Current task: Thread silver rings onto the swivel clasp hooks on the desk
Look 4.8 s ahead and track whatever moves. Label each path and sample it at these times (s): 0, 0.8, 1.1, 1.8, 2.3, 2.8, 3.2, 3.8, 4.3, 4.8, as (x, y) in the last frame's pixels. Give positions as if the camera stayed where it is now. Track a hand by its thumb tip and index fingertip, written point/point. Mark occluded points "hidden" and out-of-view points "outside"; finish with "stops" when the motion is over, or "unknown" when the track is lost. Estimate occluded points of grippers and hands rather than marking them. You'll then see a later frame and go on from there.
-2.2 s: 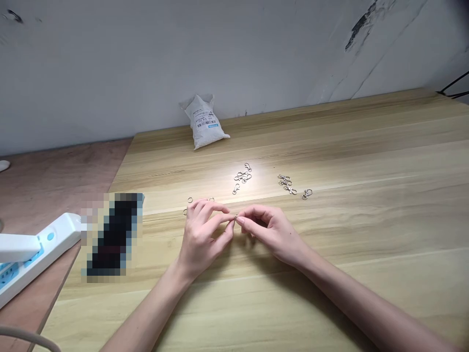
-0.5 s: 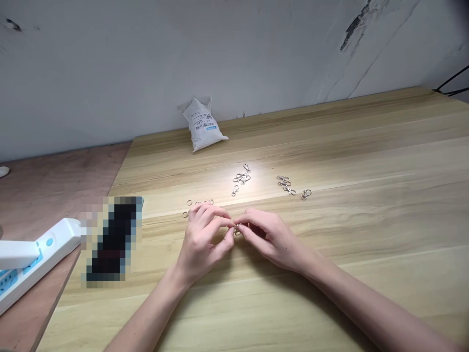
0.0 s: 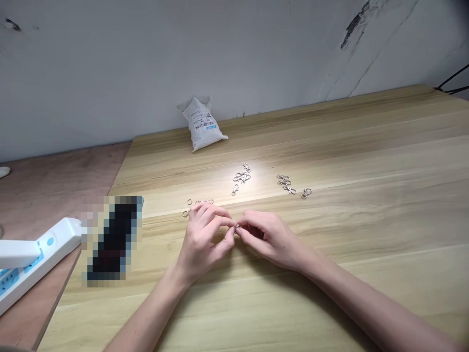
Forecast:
silver swivel clasp hook: (239, 227) (238, 225) (238, 227) (238, 228) (238, 228) (237, 227) (238, 229) (240, 230) (240, 228) (238, 216)
right hand: (240, 231)/(238, 237) (241, 230)/(241, 237) (241, 230)/(240, 235) (241, 230)/(239, 234) (241, 230)/(239, 235) (240, 229)/(239, 235) (240, 230)/(239, 235) (242, 231)/(239, 235) (242, 229)/(240, 235) (241, 217)/(242, 224)

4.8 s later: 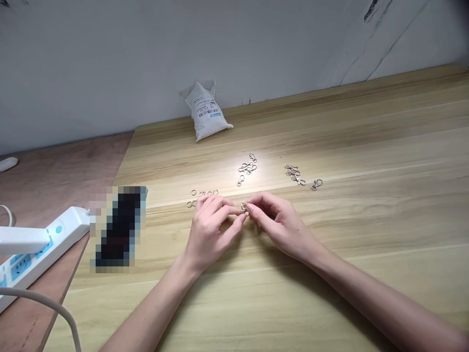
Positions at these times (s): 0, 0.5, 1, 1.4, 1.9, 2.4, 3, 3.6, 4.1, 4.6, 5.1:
small silver ring: (244, 210) (245, 209) (246, 212) (245, 210) (245, 211) (245, 211) (239, 212) (237, 220) (242, 215) stops
silver swivel clasp hook: (245, 206) (247, 203) (248, 203) (246, 204) (246, 204) (245, 204) (241, 216) (239, 223) (244, 218) stops
right hand: (248, 207)/(248, 215) (252, 201)/(249, 207) (253, 201)/(249, 207) (250, 205)/(248, 212) (250, 204)/(249, 210) (250, 204)/(247, 211) (245, 212)/(241, 217) (244, 222)/(243, 226) (247, 215)/(246, 222) stops

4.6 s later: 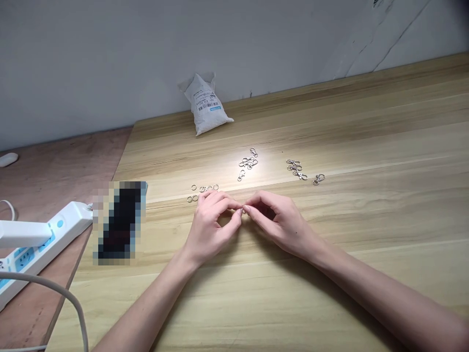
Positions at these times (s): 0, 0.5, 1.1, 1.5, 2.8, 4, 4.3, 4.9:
right hand: (248, 208)/(245, 213) (246, 211)/(244, 214) (244, 218)/(248, 224) (245, 220)/(252, 227) (246, 221)/(254, 229) (245, 213)/(248, 221) stops

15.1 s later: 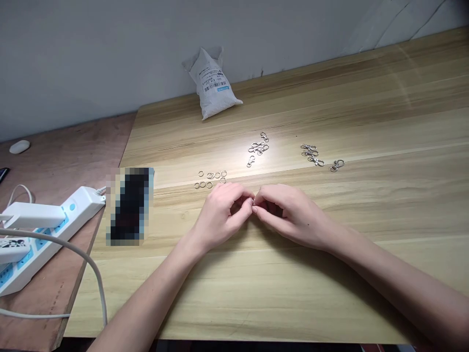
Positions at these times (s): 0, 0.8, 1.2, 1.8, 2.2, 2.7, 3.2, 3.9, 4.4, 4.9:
silver swivel clasp hook: hidden hidden hidden hidden (253, 200) (253, 196) (254, 192) (254, 199) (259, 191) (255, 196)
left hand: (250, 201)/(253, 206) (250, 201)/(253, 207) (250, 201)/(253, 206) (249, 199)/(252, 205) (246, 198)/(251, 201) (244, 195)/(247, 201) (244, 195)/(246, 200) (242, 197)/(243, 205) stops
right hand: (257, 208)/(262, 216) (257, 210)/(260, 216) (257, 210)/(261, 216) (257, 208)/(259, 213) (256, 203)/(257, 210) (258, 199)/(257, 206) (257, 195)/(256, 203) (259, 206)/(247, 203) (267, 187)/(262, 187) (258, 194)/(254, 205)

